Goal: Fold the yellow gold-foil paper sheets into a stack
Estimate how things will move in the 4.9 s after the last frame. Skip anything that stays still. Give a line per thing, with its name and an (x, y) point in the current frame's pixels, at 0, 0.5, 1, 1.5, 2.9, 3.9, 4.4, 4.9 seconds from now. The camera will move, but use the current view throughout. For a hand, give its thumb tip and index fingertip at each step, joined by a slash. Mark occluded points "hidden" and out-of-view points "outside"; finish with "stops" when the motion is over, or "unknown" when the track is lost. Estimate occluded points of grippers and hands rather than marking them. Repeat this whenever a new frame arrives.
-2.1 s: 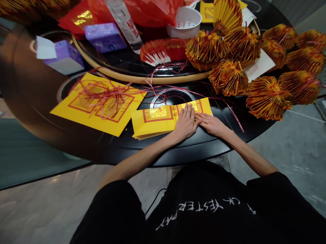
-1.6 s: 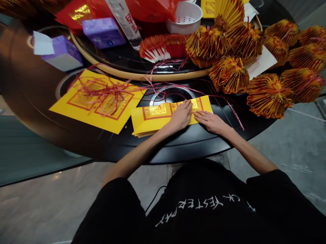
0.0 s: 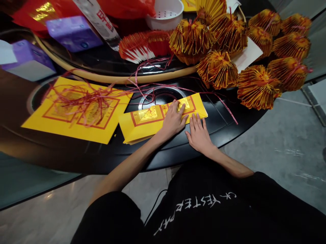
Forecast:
left hand: (187, 115)/(185, 105) (187, 116)/(186, 105) (185, 114)/(187, 106) (180, 114)/(186, 104) (179, 114)/(178, 103) (181, 115)/(179, 103) (181, 114)/(179, 102) (183, 115)/(185, 105)
right hand: (185, 132)/(189, 117) (185, 132)/(189, 116) (186, 132)/(186, 116) (183, 135)/(178, 117) (185, 133)/(180, 116) (184, 132)/(184, 116) stops

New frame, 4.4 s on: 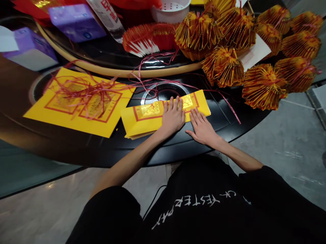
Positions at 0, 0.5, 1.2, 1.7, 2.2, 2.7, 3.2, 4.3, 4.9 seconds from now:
right hand: (184, 131)/(188, 114) (183, 132)/(188, 113) (181, 129)/(188, 110) (184, 130)/(192, 111) (187, 130)/(197, 113) (190, 130)/(200, 115) (191, 129)/(200, 115) (181, 127)/(192, 110) (195, 131)/(205, 115)

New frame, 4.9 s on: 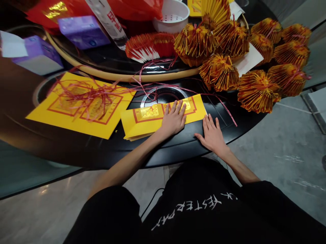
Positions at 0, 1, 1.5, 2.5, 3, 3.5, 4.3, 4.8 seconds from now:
left hand: (185, 116)/(186, 105) (185, 116)/(185, 105) (185, 116)/(176, 104) (186, 116)/(175, 104) (185, 116)/(181, 104) (186, 116)/(181, 103) (186, 116)/(181, 103) (171, 101)/(167, 92)
right hand: (193, 133)/(203, 118) (191, 134)/(200, 118) (189, 126)/(186, 112) (191, 98)/(186, 90) (201, 129)/(196, 119) (191, 108)/(198, 110) (190, 113)/(198, 114) (176, 112)/(184, 114)

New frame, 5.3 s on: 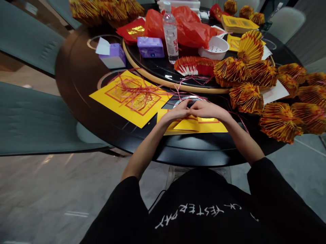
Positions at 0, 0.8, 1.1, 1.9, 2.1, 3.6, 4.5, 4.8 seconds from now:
left hand: (190, 115)/(196, 103) (181, 119)/(185, 108) (180, 121)/(184, 110) (179, 122)/(181, 111) (178, 121)/(181, 112) (181, 112)/(183, 107) (185, 134)/(182, 122) (183, 134)/(179, 122)
right hand: (188, 111)/(195, 117) (188, 119)/(184, 114) (186, 124)/(180, 117) (185, 125)/(179, 119) (185, 126)/(179, 119) (184, 127)/(178, 120) (183, 127)/(177, 118) (184, 125)/(179, 116)

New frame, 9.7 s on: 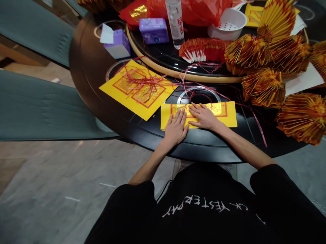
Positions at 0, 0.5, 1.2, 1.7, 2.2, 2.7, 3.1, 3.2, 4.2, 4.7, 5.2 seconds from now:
left hand: (188, 125)/(186, 113) (188, 125)/(187, 113) (188, 123)/(187, 110) (188, 123)/(186, 110) (194, 119)/(192, 107) (193, 119)/(191, 107) (194, 119)/(192, 107) (193, 119)/(192, 107) (197, 116)/(197, 104) (198, 118)/(197, 105) (198, 118)/(199, 106)
right hand: (189, 122)/(186, 111) (189, 122)/(185, 111) (197, 116)/(193, 108) (196, 116)/(191, 108) (195, 116)/(191, 108) (195, 116)/(191, 108) (195, 116)/(191, 108) (195, 117)/(191, 108) (196, 119)/(191, 112) (216, 109)/(217, 98) (220, 109)/(223, 99)

